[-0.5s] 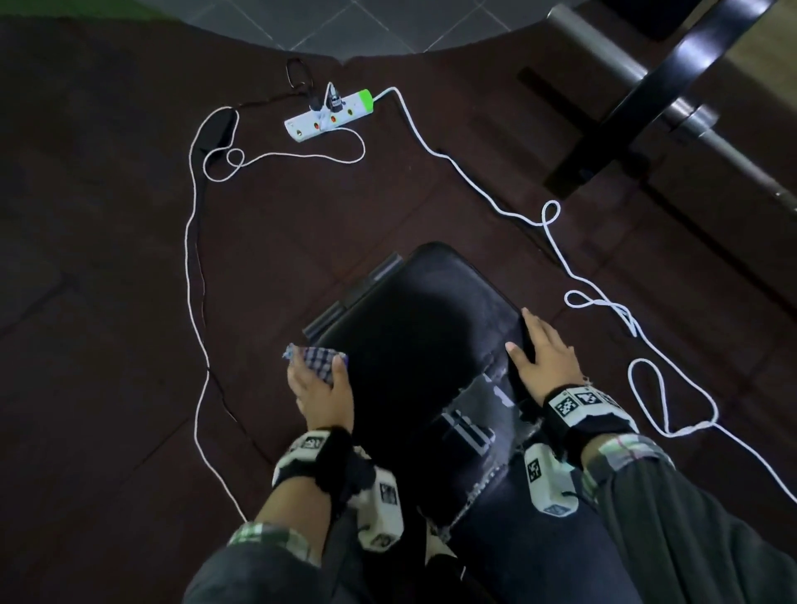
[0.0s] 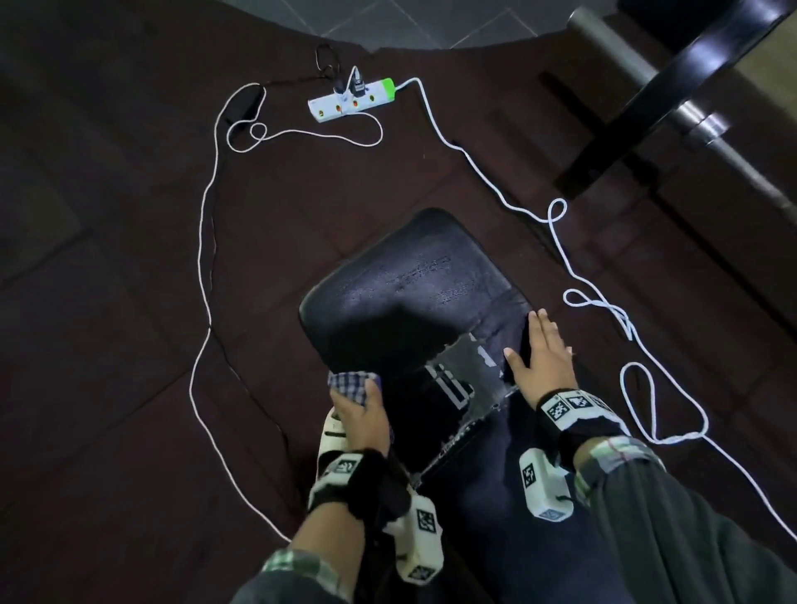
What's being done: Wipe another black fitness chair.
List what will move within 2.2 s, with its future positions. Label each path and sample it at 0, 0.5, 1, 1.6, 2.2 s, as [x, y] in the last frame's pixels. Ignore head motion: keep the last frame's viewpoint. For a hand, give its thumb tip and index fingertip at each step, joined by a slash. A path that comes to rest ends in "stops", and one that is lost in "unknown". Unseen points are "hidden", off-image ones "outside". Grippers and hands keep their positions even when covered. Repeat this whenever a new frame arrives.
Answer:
blue and white checkered cloth: [354, 386] [360, 400] [379, 345] [420, 344] [446, 277]
left hand: [366, 379]/[329, 382] [372, 397]/[337, 395] [380, 348]/[365, 335] [334, 348]/[322, 317] [330, 334]/[308, 299]
right hand: [509, 349]/[534, 311] [507, 352]/[532, 316] [458, 355]/[457, 352] [422, 362]/[434, 313] [435, 292]/[442, 259]

